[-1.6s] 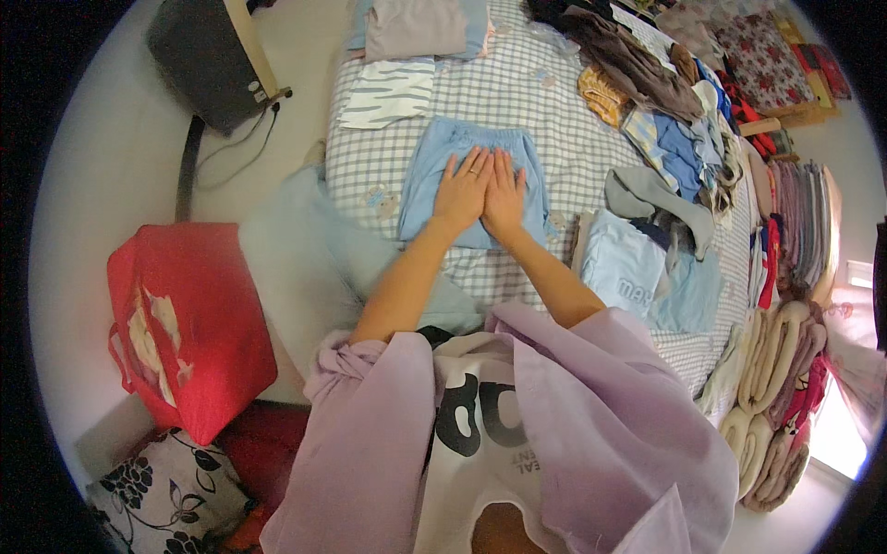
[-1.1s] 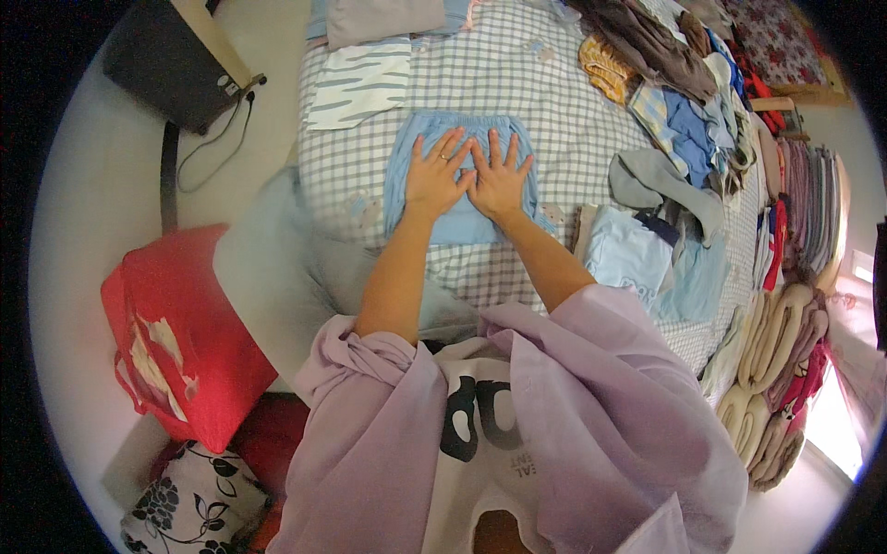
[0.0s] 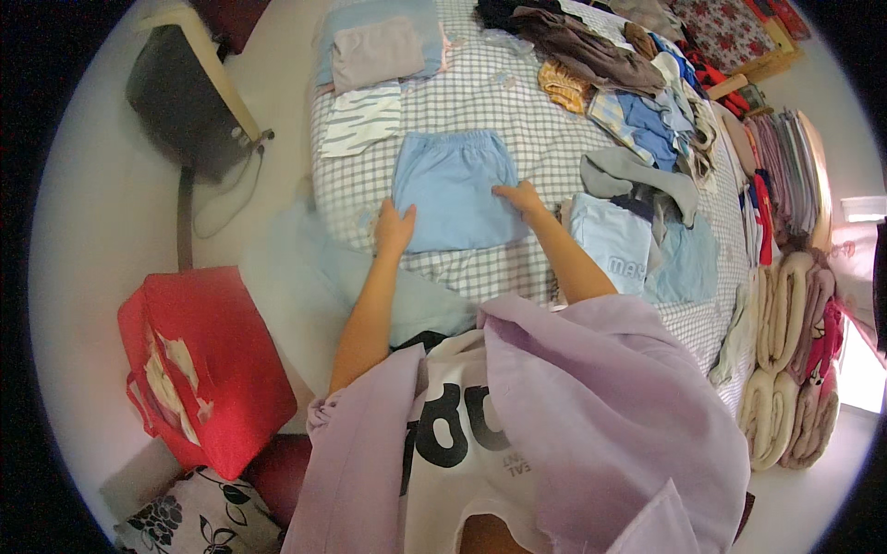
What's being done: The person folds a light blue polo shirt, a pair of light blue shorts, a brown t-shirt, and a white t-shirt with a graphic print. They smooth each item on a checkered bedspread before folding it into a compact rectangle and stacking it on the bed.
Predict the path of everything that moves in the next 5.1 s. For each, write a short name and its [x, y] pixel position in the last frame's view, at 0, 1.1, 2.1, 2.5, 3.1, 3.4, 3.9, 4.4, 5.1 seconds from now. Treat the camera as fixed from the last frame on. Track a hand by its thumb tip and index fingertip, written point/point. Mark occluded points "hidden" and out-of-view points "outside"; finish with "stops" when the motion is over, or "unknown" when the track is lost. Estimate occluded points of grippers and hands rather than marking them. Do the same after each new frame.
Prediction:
light blue shorts: [457, 190] [586, 157] stops
brown t-shirt with graphic print: [593, 53] [593, 53] [502, 87] [373, 165] [285, 157] [285, 187] [298, 261] [291, 98] [272, 234]
left hand: [411, 205]/[389, 199] [513, 211]/[502, 162] [471, 217]/[460, 196] [413, 190]/[392, 165] [186, 139]/[180, 137] [179, 144]/[177, 137] [223, 131]/[211, 100] [168, 89]/[170, 73] [191, 146]/[194, 125]
right hand: [495, 189]/[513, 187] [591, 127]/[601, 117] [481, 180]/[473, 161] [384, 100]/[377, 76] [421, 23]/[434, 34] [397, 42]/[404, 97] [262, 167]/[262, 141] outside [393, 268]/[391, 235]

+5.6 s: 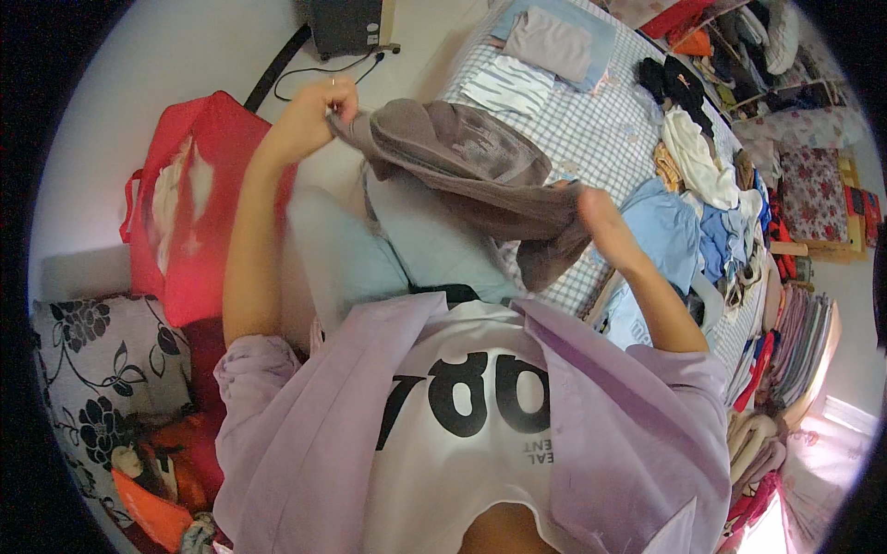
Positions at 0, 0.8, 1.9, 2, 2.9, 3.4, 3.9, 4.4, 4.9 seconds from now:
brown t-shirt with graphic print: [468, 169] [484, 172] [485, 168] [485, 168] [512, 22] [591, 50] [561, 130] [532, 166] [536, 168]
left hand: [344, 121]/[339, 114] [483, 248]/[469, 180] [512, 217]/[496, 191] [508, 214]/[494, 189] outside unknown
right hand: [559, 203]/[548, 191] [598, 126]/[616, 143] [604, 108]/[617, 135] [603, 108]/[616, 136] [705, 15]/[718, 33] [834, 102]/[818, 81] [754, 84]/[756, 90] [578, 212]/[602, 201] [573, 276]/[576, 255]

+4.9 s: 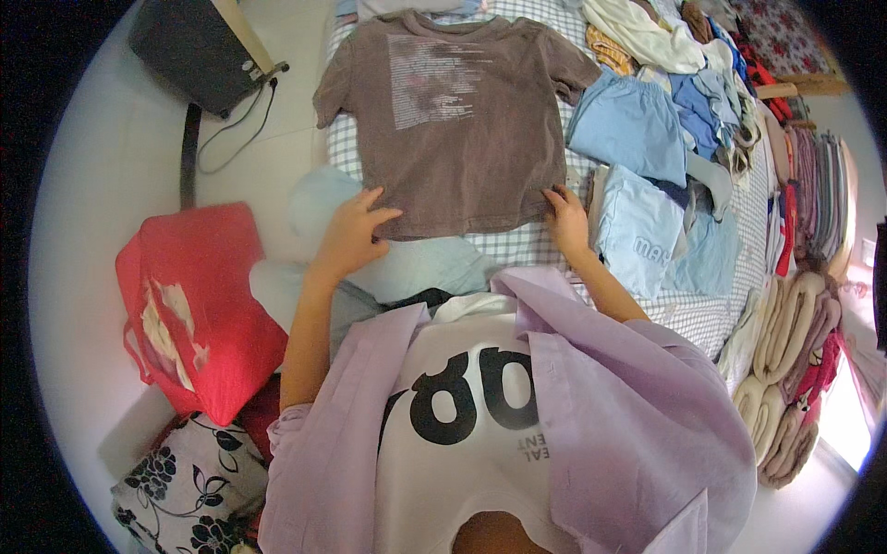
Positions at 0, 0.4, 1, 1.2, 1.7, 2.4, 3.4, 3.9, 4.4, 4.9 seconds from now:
brown t-shirt with graphic print: [457, 122] [442, 121] [444, 131] [444, 136] [445, 137] [439, 147] [448, 142] [436, 139] [424, 141] [445, 154]
left hand: [382, 238]/[393, 209] [306, 217]/[318, 209] [320, 239]/[321, 224] [320, 257]/[329, 242] [313, 267]/[325, 243] [376, 168]/[374, 139] [533, 146]/[523, 110] [419, 106]/[407, 101] [309, 72]/[309, 75] [322, 96]/[332, 107]
right hand: [552, 213]/[546, 190] [555, 223]/[543, 213] [553, 240]/[549, 235] [553, 239]/[551, 234] [576, 228]/[575, 225] [479, 161]/[479, 144] [583, 79]/[590, 74] [474, 76]/[495, 52] [378, 94]/[385, 64] [378, 96]/[384, 66]

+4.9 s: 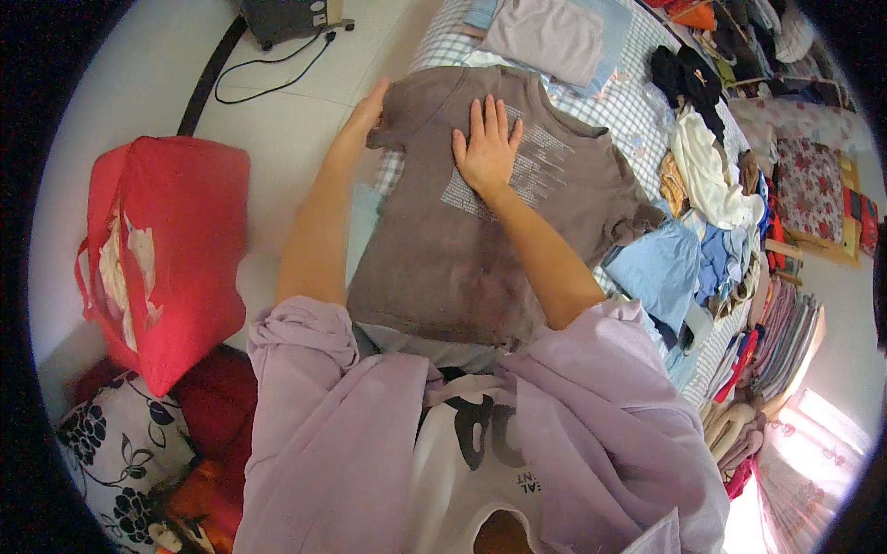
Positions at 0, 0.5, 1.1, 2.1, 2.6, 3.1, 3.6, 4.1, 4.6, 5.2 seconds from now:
brown t-shirt with graphic print: [482, 211] [497, 210] [497, 210] [497, 201] [489, 201] [496, 210] [496, 210] [496, 210] [512, 171] [518, 147]
left hand: [392, 91]/[394, 107] [501, 114]/[492, 83] [500, 175]/[500, 129] [496, 316]/[502, 267] [542, 322]/[565, 282] [543, 333]/[570, 294] [475, 305]/[488, 268] [354, 289]/[401, 274] [407, 125]/[409, 110] [413, 125]/[403, 124]
right hand: [458, 132]/[479, 103] [500, 154]/[526, 128] [566, 196]/[593, 183] [590, 235]/[595, 237] [583, 146]/[588, 137] [569, 151]/[587, 131] [527, 275]/[543, 246] [510, 335]/[513, 310] [605, 236]/[601, 225] [589, 239]/[599, 242]

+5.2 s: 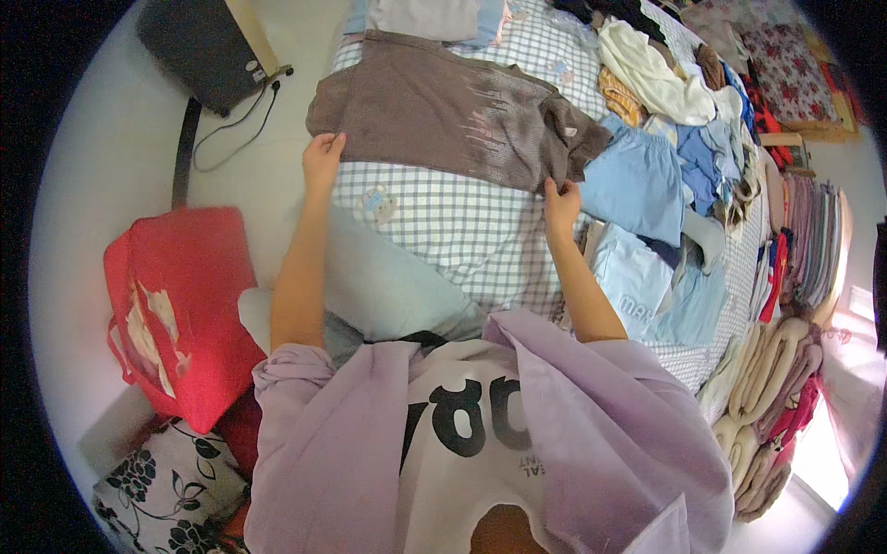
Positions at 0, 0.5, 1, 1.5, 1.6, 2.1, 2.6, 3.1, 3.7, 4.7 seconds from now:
brown t-shirt with graphic print: [450, 118] [444, 127] [441, 118] [435, 142] [434, 143] [436, 109] [467, 3] [444, 127] [444, 150] [443, 154]
left hand: [342, 133]/[336, 136] [320, 155]/[315, 162] [329, 93]/[329, 98] [324, 170]/[316, 168] [328, 181]/[316, 171] [271, 74]/[273, 69] [286, 46]/[308, 11] [324, 182]/[341, 154] [341, 171]/[339, 148] [471, 234]/[479, 225]
right hand: [549, 178]/[565, 178] [564, 167]/[557, 178] [574, 95]/[575, 105] [544, 175]/[539, 177] [535, 196]/[533, 200] [637, 64]/[630, 62] [669, 33]/[662, 36] [558, 175]/[569, 172] [552, 180]/[556, 196] [600, 155]/[605, 162]

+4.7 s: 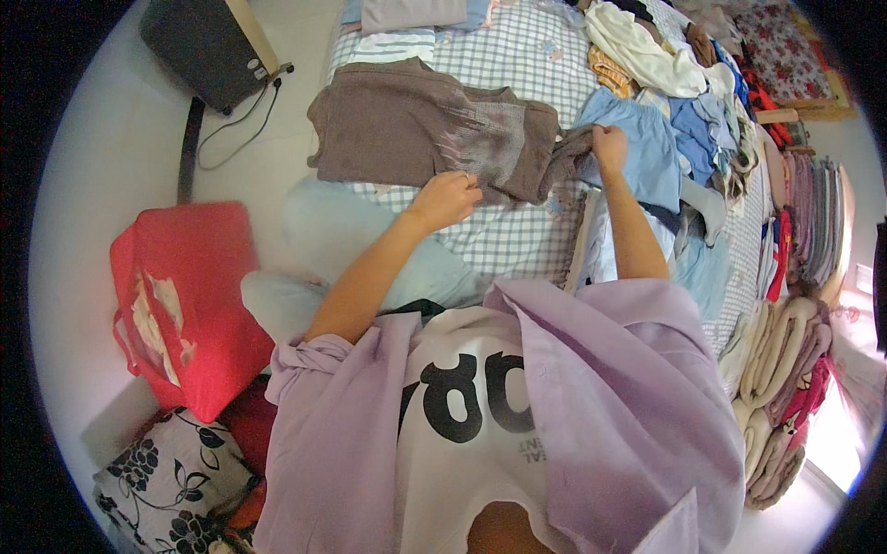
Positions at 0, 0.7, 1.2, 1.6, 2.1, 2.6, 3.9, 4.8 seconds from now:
brown t-shirt with graphic print: [441, 134] [441, 137] [445, 138] [449, 143] [439, 142] [446, 135] [435, 113] [444, 97]
left hand: [470, 206]/[478, 197] [523, 207]/[527, 189] [456, 156]/[441, 130] [353, 136]/[321, 134] [347, 127]/[326, 134] [364, 62]/[354, 60] [284, 113]/[289, 125] [326, 144]/[319, 153]
right hand: [595, 129]/[600, 136] [561, 146]/[562, 155] [556, 188]/[552, 194] [535, 205]/[552, 197] [545, 120]/[557, 122] [563, 129]/[574, 131] [608, 151]/[600, 162] [560, 137]/[556, 148]

